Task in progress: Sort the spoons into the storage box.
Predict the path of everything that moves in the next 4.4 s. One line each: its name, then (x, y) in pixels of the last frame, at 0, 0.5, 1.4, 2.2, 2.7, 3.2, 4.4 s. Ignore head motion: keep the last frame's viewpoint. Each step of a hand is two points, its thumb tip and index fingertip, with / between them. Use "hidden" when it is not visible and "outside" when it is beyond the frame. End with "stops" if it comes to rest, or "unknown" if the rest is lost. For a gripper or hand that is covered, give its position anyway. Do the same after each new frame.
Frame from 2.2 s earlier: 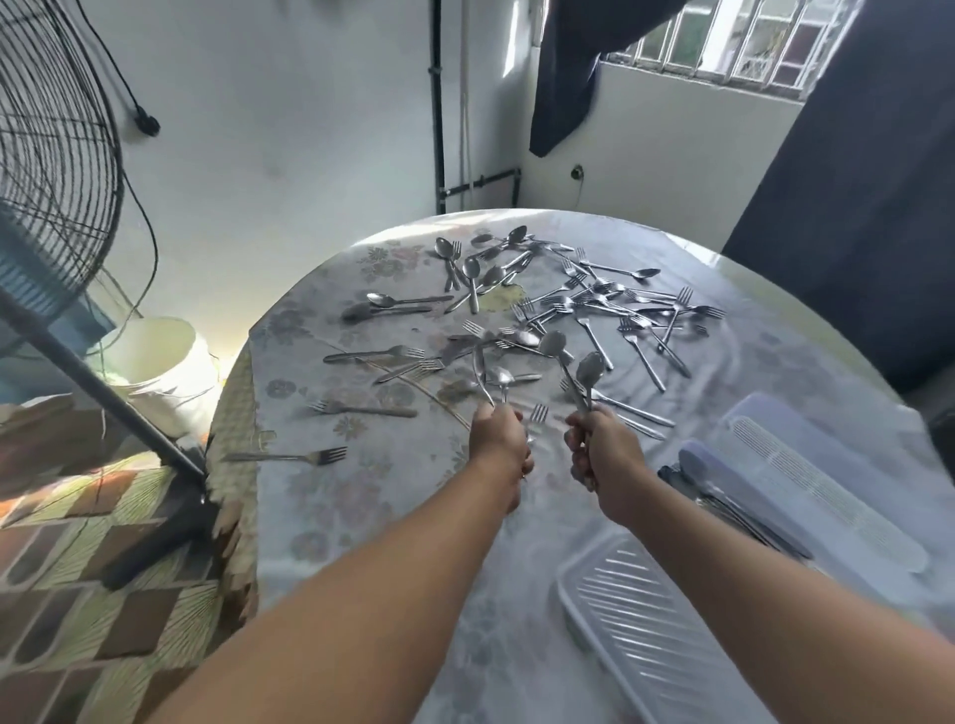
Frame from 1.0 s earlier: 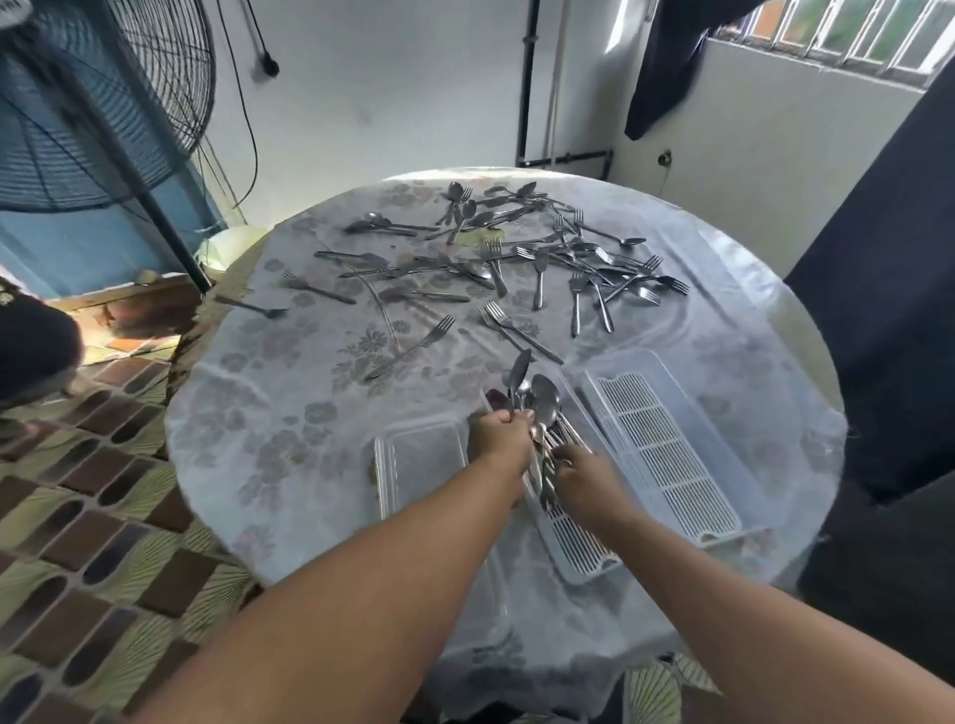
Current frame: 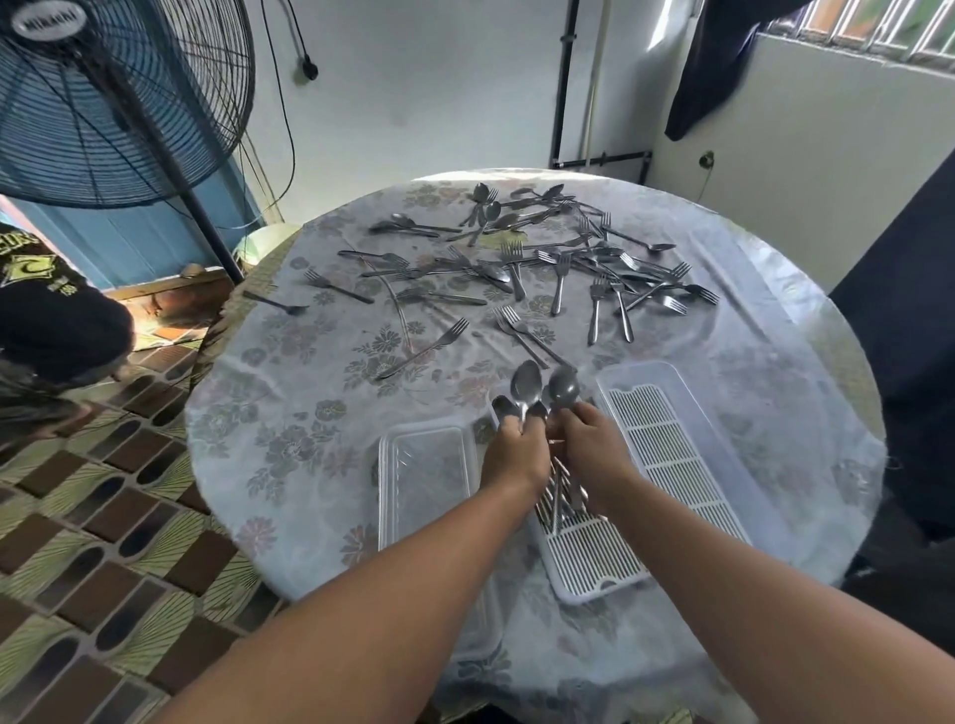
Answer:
bunch of steel spoons: (524, 403) (526, 420) (531, 421) (522, 417) (534, 434) hidden hidden
bunch of steel spoons: (561, 400) (547, 410) (556, 405) (538, 405) (547, 436) hidden hidden
left hand: (535, 418)/(541, 430) (535, 421)/(508, 394) (540, 457)/(540, 425) (549, 449)/(524, 417) (535, 436)/(524, 414) (525, 408)/(520, 396) (351, 256)/(351, 264)
right hand: (562, 415)/(542, 419) (549, 440)/(540, 442) (552, 443)/(545, 422) (543, 434)/(531, 401) (558, 443)/(538, 399) (530, 422)/(522, 395) (378, 270)/(383, 273)

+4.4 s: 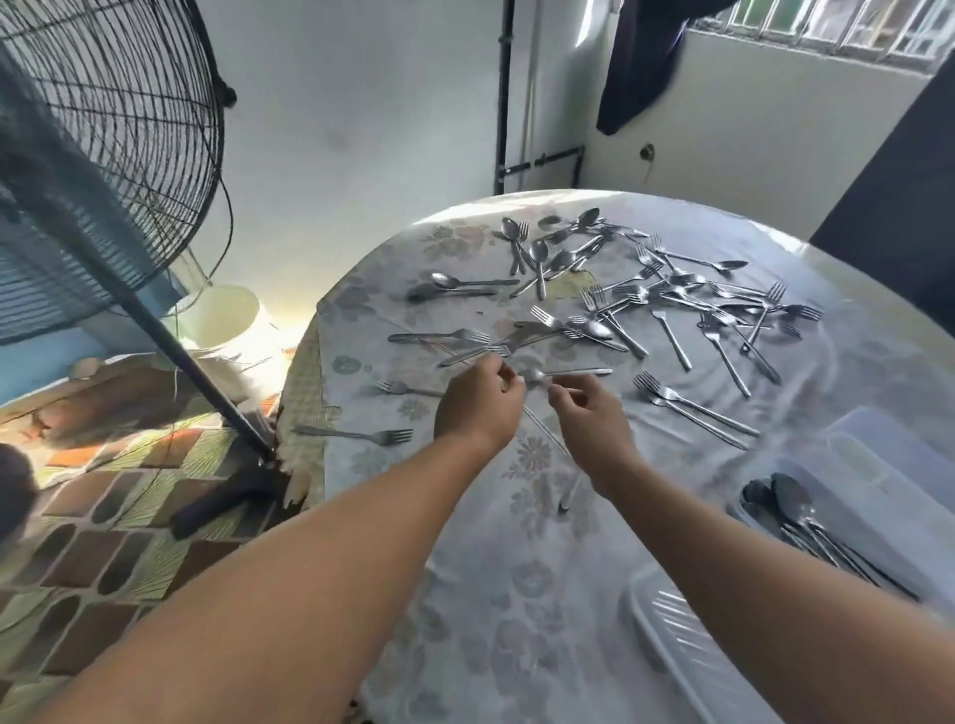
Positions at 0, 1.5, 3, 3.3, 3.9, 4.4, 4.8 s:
bunch of steel spoons: (445, 293) (445, 293) (433, 270) (430, 254) (466, 253) (468, 263) (489, 269)
steel spoon: (467, 282) (467, 282) (463, 284) (475, 266) (510, 260) (492, 286) (493, 281)
steel spoon: (540, 267) (540, 267) (540, 267) (540, 267) (528, 272) (523, 276) (527, 269)
left hand: (516, 371)/(512, 380) (530, 324)/(519, 321) (441, 274)/(435, 286) (436, 270)/(433, 272) (465, 271)/(466, 279) (467, 269)/(470, 282) (503, 291)/(488, 289)
right hand: (554, 382)/(552, 382) (557, 337)/(570, 310) (493, 290)/(495, 283) (502, 287)/(500, 283) (532, 293)/(530, 294) (513, 277)/(543, 274) (531, 287)/(528, 285)

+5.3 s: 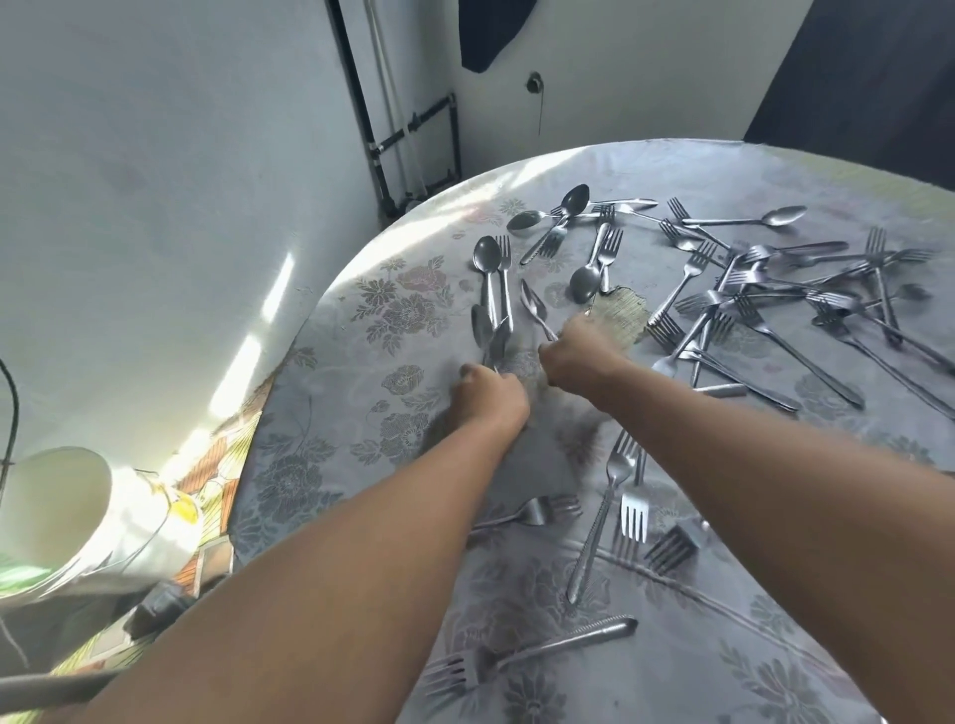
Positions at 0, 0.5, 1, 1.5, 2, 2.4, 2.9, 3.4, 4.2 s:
bunch of steel spoons: (491, 349) (535, 379) (780, 560) outside outside outside outside outside outside
steel spoon: (540, 313) (615, 353) (859, 481) outside outside outside outside outside hidden
steel fork: (534, 312) (596, 356) (838, 491) outside outside outside outside outside hidden
left hand: (496, 377)/(480, 380) (542, 392)/(552, 399) (789, 569)/(799, 578) outside outside outside outside outside outside
right hand: (547, 349)/(557, 357) (621, 379)/(610, 400) (923, 566)/(907, 595) outside outside outside outside outside outside

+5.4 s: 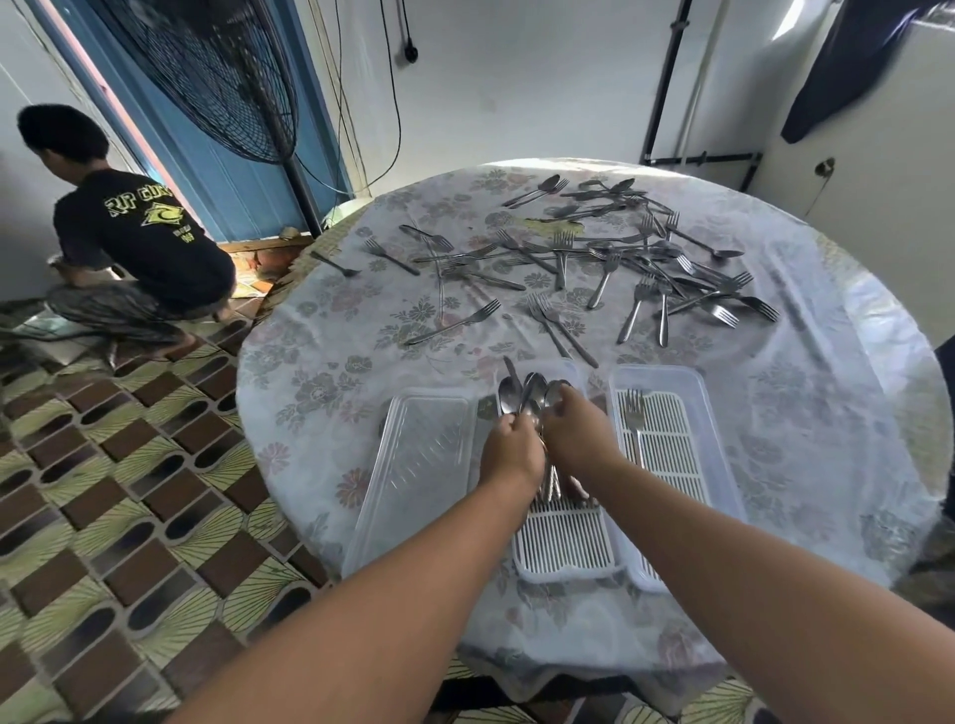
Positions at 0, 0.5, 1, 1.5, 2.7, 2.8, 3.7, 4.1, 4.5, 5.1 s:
bunch of steel spoons: (524, 400) (532, 427) (541, 447) (543, 440) (540, 437) (542, 434) hidden hidden hidden hidden
left hand: (519, 417)/(530, 424) (550, 432)/(546, 448) (529, 428)/(515, 437) (549, 446)/(527, 396) (545, 437)/(533, 416) (551, 434)/(538, 417) (650, 318)/(647, 318) (715, 260)/(713, 269) (733, 224)/(734, 233) (719, 210)/(720, 218)
right hand: (551, 411)/(547, 412) (526, 407)/(528, 410) (543, 418)/(539, 419) (562, 424)/(554, 406) (546, 424)/(546, 397) (547, 425)/(545, 391) (668, 343)/(659, 335) (751, 274)/(742, 275) (749, 241)/(743, 240) (713, 257)/(707, 246)

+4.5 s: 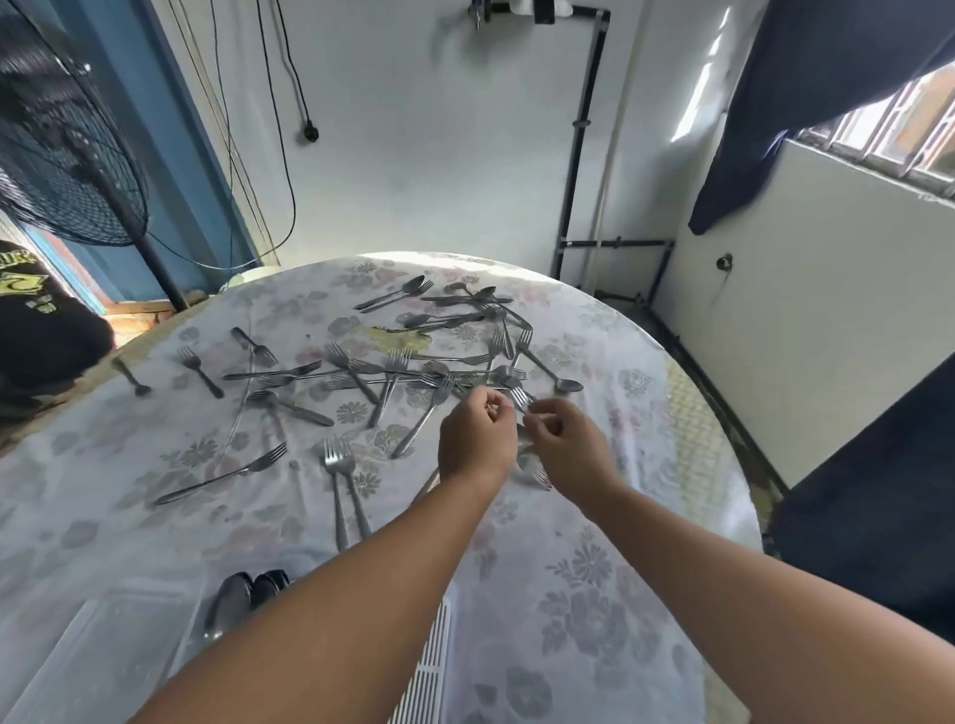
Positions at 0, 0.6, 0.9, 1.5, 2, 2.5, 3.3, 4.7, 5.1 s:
bunch of steel spoons: (549, 373) (546, 365) (539, 362) (492, 314) (453, 299) (444, 308) (414, 285) (398, 311) (388, 316)
bunch of spoons and a fork: hidden hidden hidden (518, 299) (508, 296) (479, 267) (502, 268) (446, 289) (411, 298)
left hand: (504, 397)/(507, 406) (535, 352)/(538, 360) (526, 358)/(526, 347) (493, 320)/(492, 330) (454, 307)/(451, 317) (453, 321)/(442, 320) (426, 296)/(424, 302) (416, 316)/(415, 320) (404, 321)/(406, 325)
right hand: (529, 414)/(528, 409) (551, 390)/(550, 374) (555, 367)/(560, 347) (525, 307)/(527, 306) (518, 308)/(522, 318) (480, 284)/(486, 285) (494, 276)/(494, 274) (467, 297)/(463, 298) (433, 299)/(418, 297)

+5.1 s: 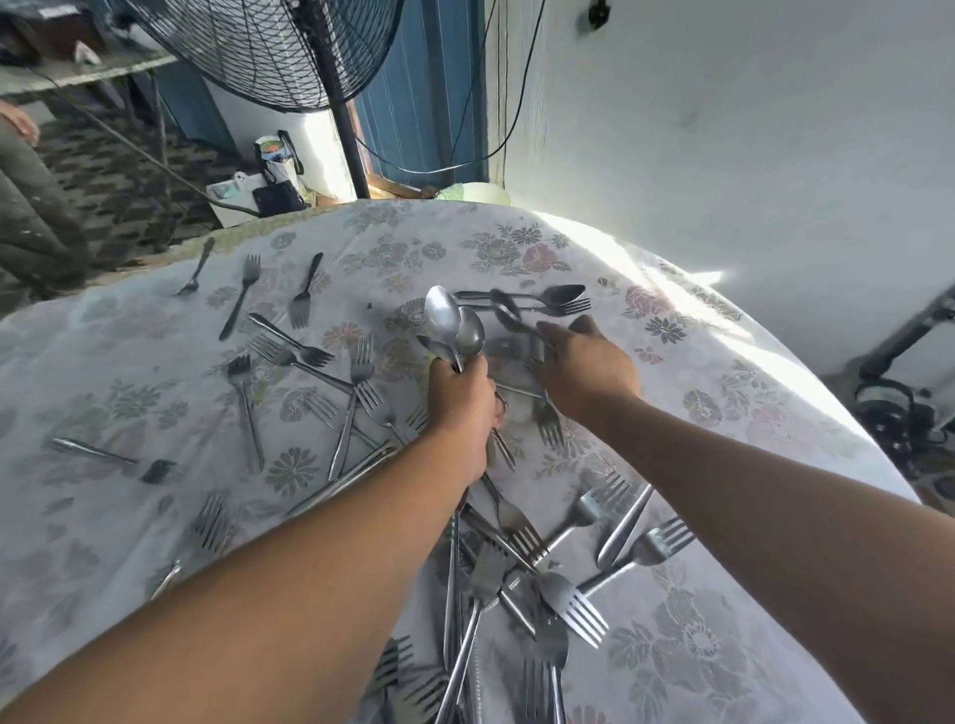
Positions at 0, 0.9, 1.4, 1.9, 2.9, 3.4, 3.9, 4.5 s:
bunch of steel spoons: (454, 340) (440, 352) (414, 364) (404, 379) (166, 466) outside outside outside
bunch of spoons and a fork: (522, 322) (493, 318) (501, 311) (486, 347) (408, 409) outside outside outside
left hand: (475, 361)/(473, 369) (468, 379)/(463, 386) (446, 394)/(444, 396) (436, 414)/(428, 424) (212, 477)/(230, 487) outside outside outside
right hand: (556, 343)/(539, 325) (540, 322)/(530, 303) (547, 321)/(536, 317) (533, 375)/(519, 372) (388, 453)/(379, 476) (103, 659)/(133, 719) outside outside

